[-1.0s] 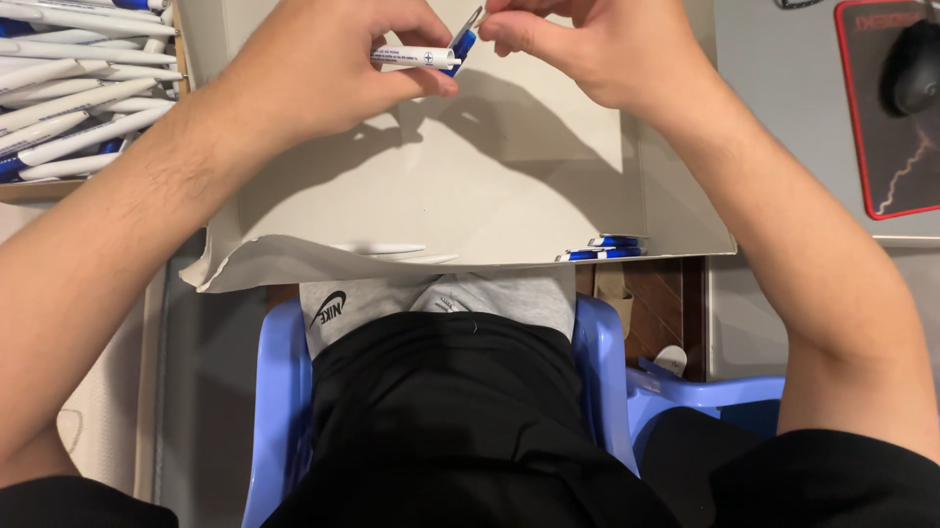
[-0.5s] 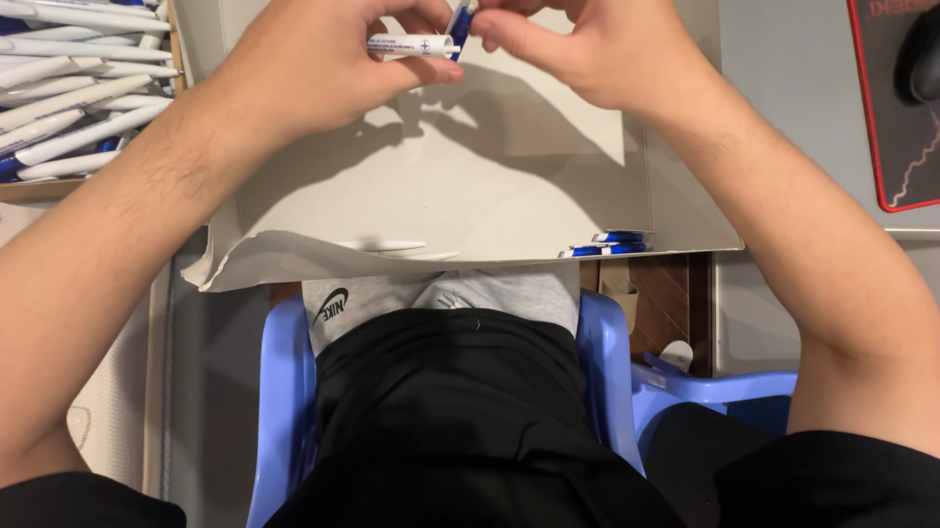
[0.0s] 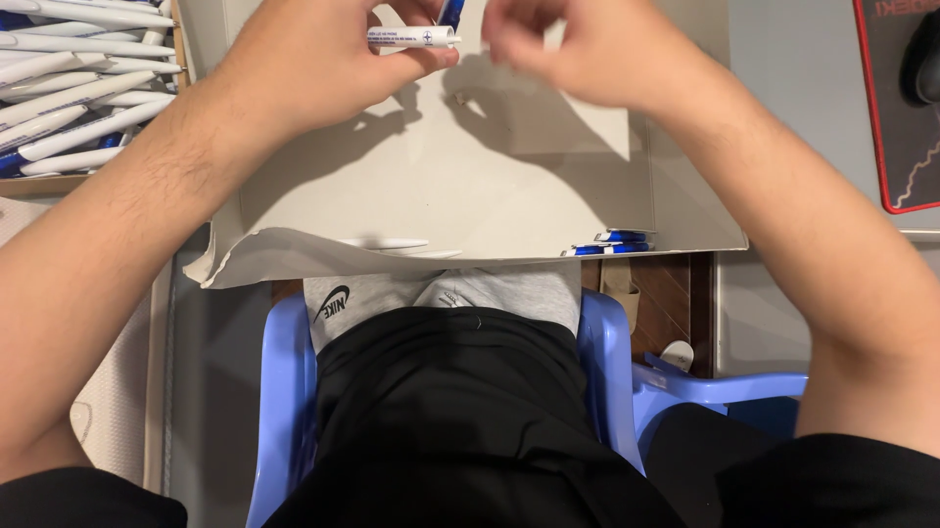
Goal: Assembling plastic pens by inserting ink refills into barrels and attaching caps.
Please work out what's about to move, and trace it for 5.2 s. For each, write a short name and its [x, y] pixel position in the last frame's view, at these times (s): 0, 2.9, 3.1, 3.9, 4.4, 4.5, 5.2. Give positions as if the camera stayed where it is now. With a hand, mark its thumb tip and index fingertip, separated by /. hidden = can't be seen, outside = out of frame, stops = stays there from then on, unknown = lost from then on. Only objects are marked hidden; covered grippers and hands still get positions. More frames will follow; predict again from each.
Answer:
white pen barrel: [397, 37] hidden [388, 37] [398, 66] [398, 61] [397, 58] [390, 36]
blue pen cap with clip: [451, 12] hidden hidden [459, 45] [457, 36] [458, 36] [465, 37]
right hand: [500, 33]/[497, 54] [485, 49]/[496, 53] [540, 132]/[551, 127] unknown

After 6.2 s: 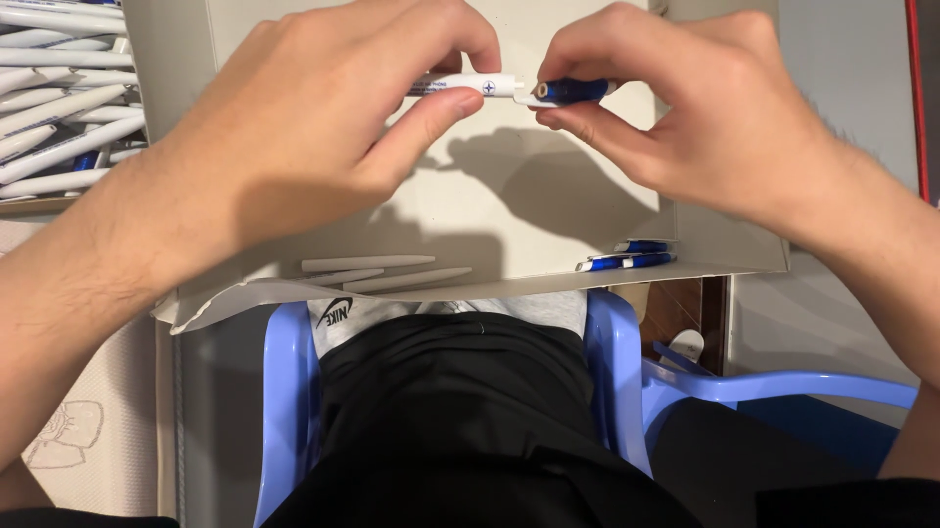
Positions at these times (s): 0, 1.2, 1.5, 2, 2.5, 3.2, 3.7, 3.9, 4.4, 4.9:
white pen barrel: [438, 85] [453, 76] [469, 83] [492, 65] [479, 63] [439, 68] [431, 67] [424, 66] [452, 81] [462, 54]
blue pen cap with clip: [570, 92] [554, 69] [566, 66] [540, 63] [546, 47] [566, 35] [569, 57] [558, 61] [567, 76] [562, 56]
left hand: [458, 101]/[473, 73] [473, 92]/[478, 65] [456, 98]/[479, 84] [476, 57]/[471, 50] [421, 70]/[490, 72] [455, 88]/[454, 51] [433, 84]/[426, 87] [417, 87]/[418, 68] [421, 89]/[414, 74] [429, 69]/[441, 61]
right hand: [540, 106]/[558, 82] [559, 89]/[515, 21] [546, 65]/[561, 64] [542, 8]/[526, 101] [543, 46]/[532, 58] [545, 52]/[549, 50] [589, 4]/[564, 113] [536, 90]/[548, 39] [575, 0]/[557, 94] [572, 39]/[562, 76]

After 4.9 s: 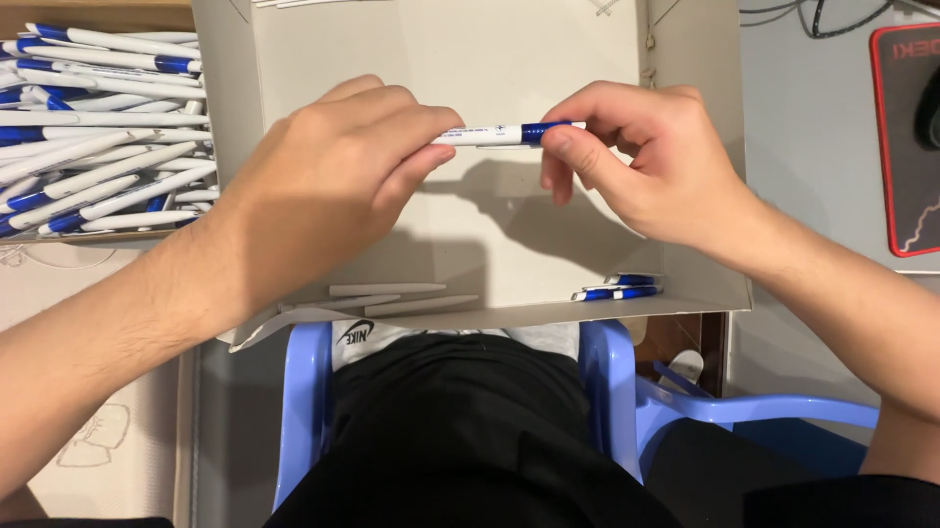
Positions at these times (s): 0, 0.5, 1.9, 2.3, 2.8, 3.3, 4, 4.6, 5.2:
white pen barrel: [467, 136] [464, 134] outside [104, 60] stops
blue pen cap with clip: [546, 133] [535, 131] hidden [35, 98] stops
thin white ink refill: hidden hidden hidden hidden hidden hidden hidden [400, 40] [456, 56]
left hand: [442, 154]/[451, 146] [461, 156]/[464, 121] [74, 106]/[41, 77] [319, 202]/[329, 217] [296, 35]/[329, 34] [309, 32]/[336, 20] [332, 36]/[348, 41] [387, 36]/[396, 34] [439, 55]/[449, 57]
right hand: [549, 133]/[543, 156] [545, 135]/[536, 140] [611, 292]/[631, 266] [619, 259]/[635, 266] [615, 252]/[617, 251] [613, 241]/[614, 248] [650, 25]/[621, 31] [606, 15]/[612, 28] [548, 51]/[548, 39]

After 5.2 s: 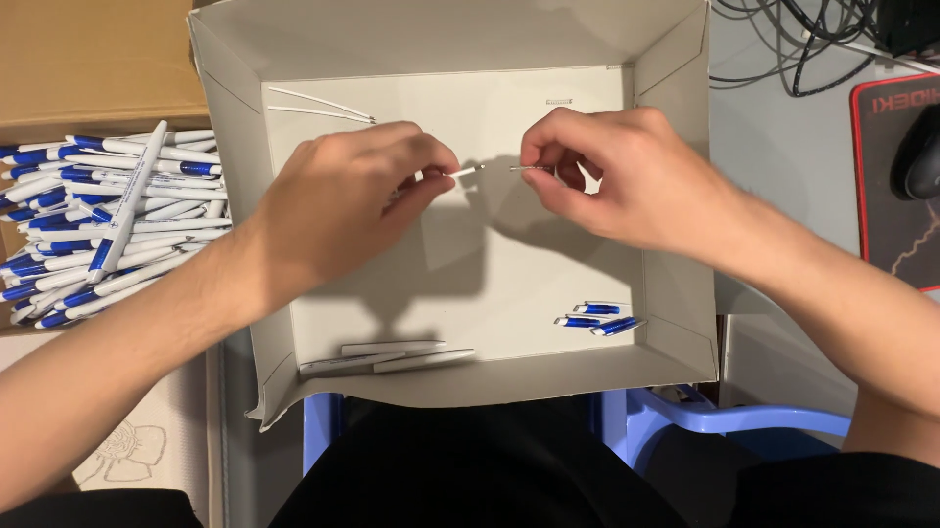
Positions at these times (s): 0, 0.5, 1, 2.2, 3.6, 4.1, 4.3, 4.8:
thin white ink refill: [452, 175] [464, 191] [472, 193] [502, 162] [539, 155] [587, 111] [646, 103] [663, 128]
small metal spring: [521, 167] [504, 185] [505, 186] hidden hidden [580, 188] [580, 183] [540, 184]
white pen barrel: [392, 348] [392, 348] [392, 348] [392, 348] [400, 346] [432, 240] [436, 196] [448, 203]
left hand: [437, 178]/[446, 173] [452, 192]/[457, 187] [456, 194]/[463, 191] [410, 176]/[393, 152] [394, 346]/[380, 326] [427, 276]/[436, 256] [437, 218]/[424, 200] [447, 215]/[442, 196]
right hand: [533, 175]/[533, 167] [513, 192]/[516, 187] [505, 193]/[505, 190] [536, 177]/[532, 176] [565, 185]/[552, 187] [581, 171]/[578, 165] [592, 163]/[606, 139] [560, 174]/[579, 161]

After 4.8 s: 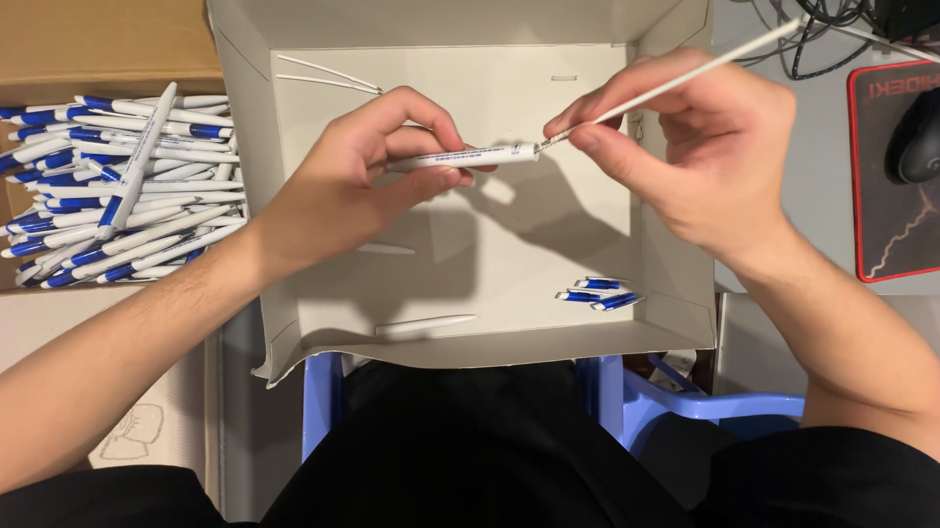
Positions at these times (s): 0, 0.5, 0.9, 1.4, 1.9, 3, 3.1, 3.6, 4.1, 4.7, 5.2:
thin white ink refill: [668, 84] [583, 136] hidden hidden hidden hidden hidden hidden hidden hidden hidden
white pen barrel: [458, 158] [453, 162] [395, 155] [400, 183] [412, 189] [376, 165] [371, 165] [379, 167] [399, 180] stops
blue pen cap with clip: [599, 283] [599, 283] [599, 283] [588, 289] [574, 263] [425, 181] [419, 178] [423, 184] [442, 194] [448, 187] [449, 189]
left hand: [456, 174]/[451, 155] [454, 179]/[461, 171] [416, 166]/[408, 182] [383, 206]/[378, 202] [411, 209]/[391, 203] [422, 189]/[384, 214] [417, 185]/[388, 208] [424, 189]/[427, 190] [440, 208]/[442, 196] [449, 213]/[444, 195] [451, 211]/[445, 195]
right hand: [567, 132]/[586, 118] [523, 175]/[516, 142] [586, 174]/[586, 165] [607, 285]/[607, 264] [588, 263]/[587, 246] [635, 75]/[620, 76] [668, 85]/[650, 99] [633, 104]/[637, 110] [478, 179]/[470, 172] [475, 175]/[477, 183] [465, 197]/[473, 177]

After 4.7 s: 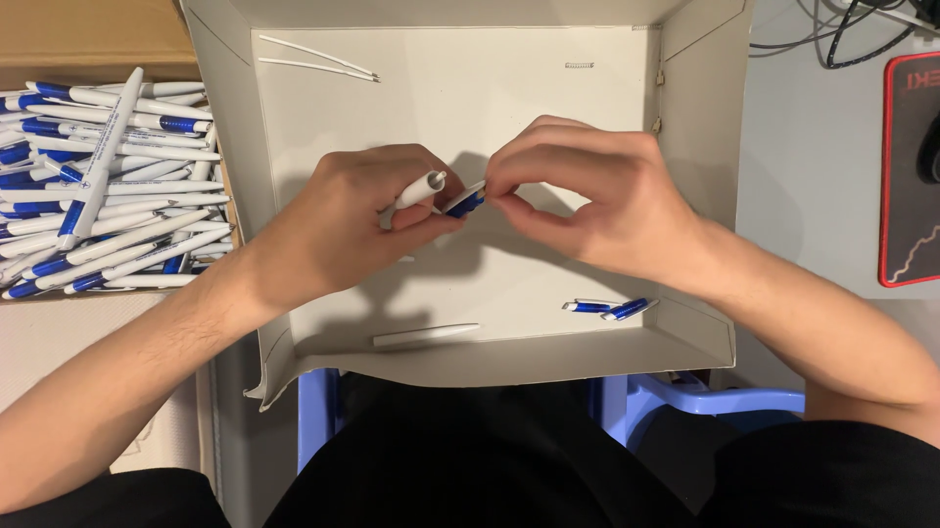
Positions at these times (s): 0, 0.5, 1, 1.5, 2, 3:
white pen barrel: [416, 192] [415, 194] [420, 171] [462, 193] [467, 201] [479, 208]
blue pen cap with clip: [464, 202] [464, 205] [526, 165] [548, 183] [539, 193] [528, 204]
left hand: [462, 224]/[456, 204] [464, 224]/[457, 207] [450, 204]/[424, 191] [449, 201]/[459, 177] [452, 206]/[465, 185] [470, 206]/[470, 191]
right hand: [493, 187]/[497, 198] [481, 210]/[491, 190] [525, 179]/[522, 161] [537, 191]/[536, 173] [530, 201]/[523, 187] [523, 209]/[515, 192]

